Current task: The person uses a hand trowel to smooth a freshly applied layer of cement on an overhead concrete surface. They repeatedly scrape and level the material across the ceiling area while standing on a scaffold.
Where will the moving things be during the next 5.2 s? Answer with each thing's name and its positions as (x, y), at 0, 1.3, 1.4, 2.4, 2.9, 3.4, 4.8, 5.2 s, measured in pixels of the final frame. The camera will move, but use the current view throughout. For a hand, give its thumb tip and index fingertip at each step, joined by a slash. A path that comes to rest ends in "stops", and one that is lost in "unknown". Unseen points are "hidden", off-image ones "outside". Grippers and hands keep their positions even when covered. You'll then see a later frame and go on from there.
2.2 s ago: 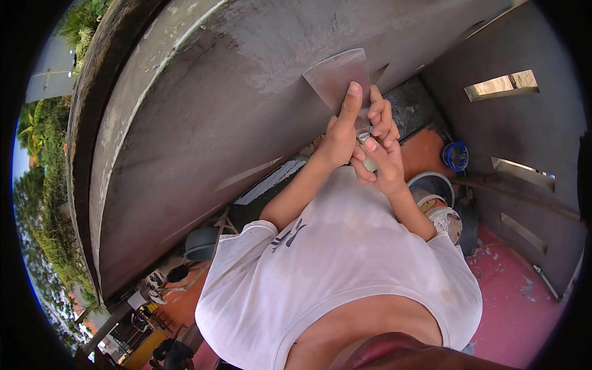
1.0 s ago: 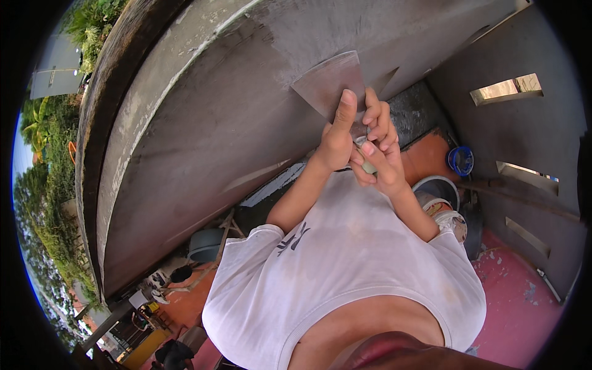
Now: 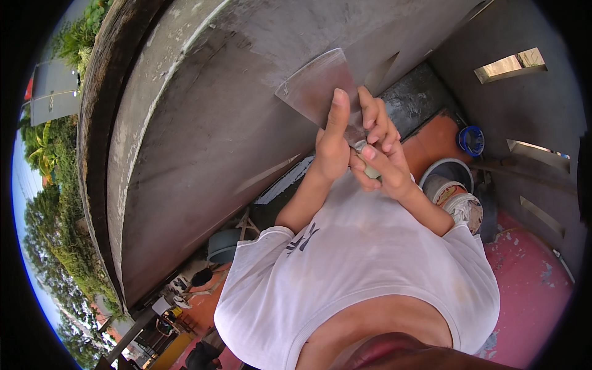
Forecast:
metal scraper trowel with cream handle: (335, 107) (339, 103) (340, 107) (346, 82) (348, 86) (357, 73) (362, 67) (362, 75)
left hand: (325, 89)/(362, 124) (294, 75)/(397, 84) (285, 70)/(400, 80) (249, 42)/(414, 54) (267, 57)/(406, 76) (286, 29)/(421, 74) (296, 3)/(427, 54) (306, 9)/(424, 59)
right hand: (367, 152)/(359, 135) (374, 154)/(354, 158) (375, 153)/(353, 156) (391, 138)/(354, 101) (396, 137)/(378, 122) (399, 132)/(378, 105) (406, 127)/(371, 96) (406, 128)/(370, 101)

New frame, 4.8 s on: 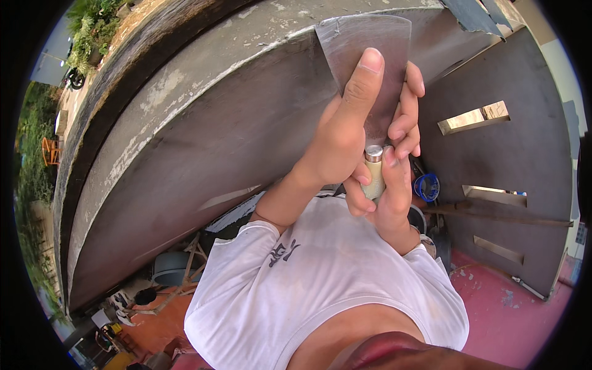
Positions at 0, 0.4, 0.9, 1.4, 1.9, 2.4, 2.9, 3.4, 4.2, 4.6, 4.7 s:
metal scraper trowel with cream handle: (372, 100) (369, 107) (372, 108) (361, 113) (368, 109) (368, 108) (378, 99) (372, 105) (353, 124) (351, 121) (351, 116)
left hand: (357, 44)/(419, 98) (361, 50)/(416, 101) (358, 52)/(417, 103) (344, 61)/(407, 106) (347, 47)/(418, 103) (349, 55)/(411, 102) (364, 47)/(423, 98) (363, 52)/(417, 101) (340, 88)/(385, 121) (333, 85)/(384, 121) (332, 79)/(387, 118)
right hand: (392, 151)/(366, 125) (390, 153)/(363, 130) (391, 157)/(371, 131) (378, 160)/(365, 146) (384, 160)/(368, 138) (387, 156)/(365, 137) (398, 150)/(378, 138) (392, 154)/(375, 135) (368, 163)/(352, 145) (365, 166)/(351, 152) (366, 165)/(352, 151)

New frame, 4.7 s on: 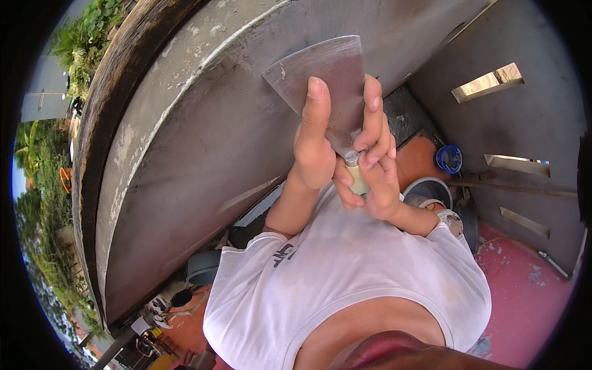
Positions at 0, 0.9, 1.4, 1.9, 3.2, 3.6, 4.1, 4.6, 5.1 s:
metal scraper trowel with cream handle: (335, 111) (331, 115) (329, 104) (344, 116) (438, 201) (443, 205) (420, 178) (343, 156) (323, 139)
left hand: (298, 78)/(374, 109) (280, 80)/(367, 103) (263, 53)/(375, 82) (323, 94)/(374, 102) (440, 172)/(441, 181) (444, 184)/(444, 185) (405, 162)/(402, 149) (325, 132)/(379, 136) (308, 108)/(336, 148)
right hand: (364, 159)/(347, 145) (365, 157)/(353, 140) (369, 153)/(350, 147) (371, 137)/(357, 130) (436, 225)/(438, 219) (441, 228)/(442, 223) (414, 200)/(416, 208) (358, 188)/(366, 201) (340, 166)/(349, 193)

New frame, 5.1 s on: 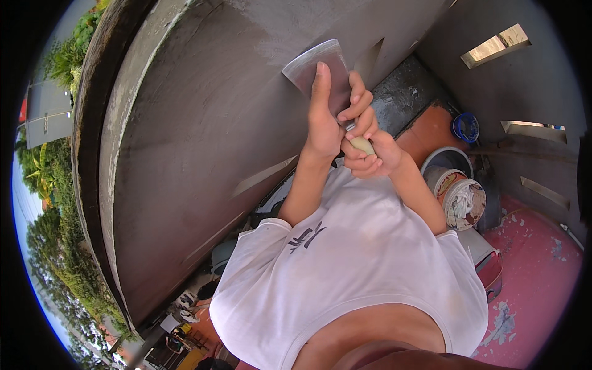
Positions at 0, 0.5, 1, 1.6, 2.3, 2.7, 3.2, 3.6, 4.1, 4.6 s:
metal scraper trowel with cream handle: (333, 96) (324, 97) (316, 91) (312, 86) (317, 91) (314, 90) (325, 94) (327, 99) (326, 103) (320, 98)
left hand: (312, 63)/(348, 103) (340, 70)/(330, 104) (337, 64)/(325, 99) (337, 63)/(325, 95) (337, 72)/(326, 99) (337, 70)/(324, 98) (344, 77)/(334, 102) (347, 81)/(334, 108) (344, 81)/(329, 111) (338, 78)/(324, 109)
right hand: (355, 126)/(367, 154) (339, 138)/(350, 162) (339, 130)/(351, 158) (342, 121)/(355, 154) (342, 126)/(352, 156) (341, 126)/(353, 154) (347, 128)/(358, 156) (345, 137)/(354, 163) (343, 140)/(352, 167) (338, 137)/(346, 166)

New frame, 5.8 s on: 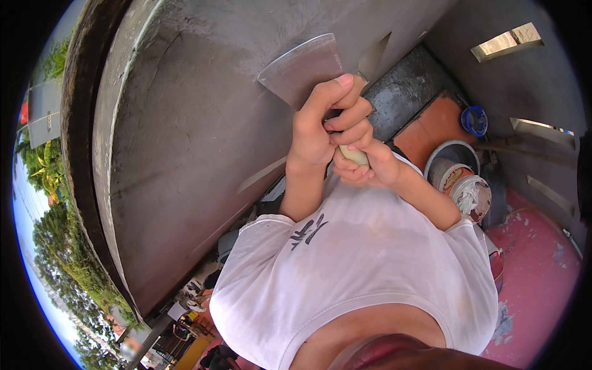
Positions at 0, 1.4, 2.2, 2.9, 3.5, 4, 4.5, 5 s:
metal scraper trowel with cream handle: (320, 96) (315, 78) (331, 99) (310, 66) (312, 64) (310, 52) (340, 64) (346, 70)
left hand: (340, 76)/(327, 110) (341, 56)/(325, 102) (353, 72)/(335, 113) (335, 38)/(323, 86) (337, 31)/(319, 87) (344, 21)/(318, 82) (360, 41)/(342, 85) (363, 41)/(345, 85)
right hand: (348, 139)/(358, 167) (348, 137)/(362, 170) (360, 147)/(373, 181) (354, 133)/(368, 173) (352, 132)/(362, 172) (356, 129)/(366, 170) (373, 129)/(351, 159) (375, 117)/(370, 156)

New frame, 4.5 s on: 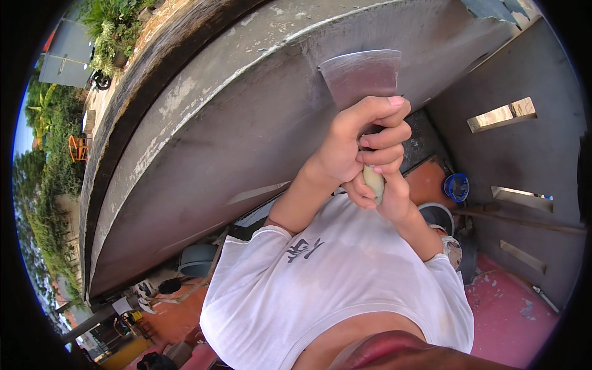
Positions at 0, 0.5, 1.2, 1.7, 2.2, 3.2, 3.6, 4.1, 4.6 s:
metal scraper trowel with cream handle: (367, 111) (371, 116) (364, 92) (426, 216) (455, 237) (371, 166) (342, 141) stops
left hand: (389, 98)/(368, 126) (392, 99)/(370, 126) (382, 74)/(363, 106) (393, 187)/(398, 192) (401, 207)/(402, 209) (414, 181)/(393, 172) (388, 155)/(351, 151) (386, 167)/(348, 158) (381, 168)/(345, 157)
right hand: (377, 166)/(353, 188) (380, 157)/(368, 188) (383, 141)/(382, 180) (429, 217)/(423, 230) (451, 239)/(445, 242) (392, 194)/(378, 187) (369, 170)/(344, 162) (358, 173)/(332, 172) (355, 170)/(337, 178)

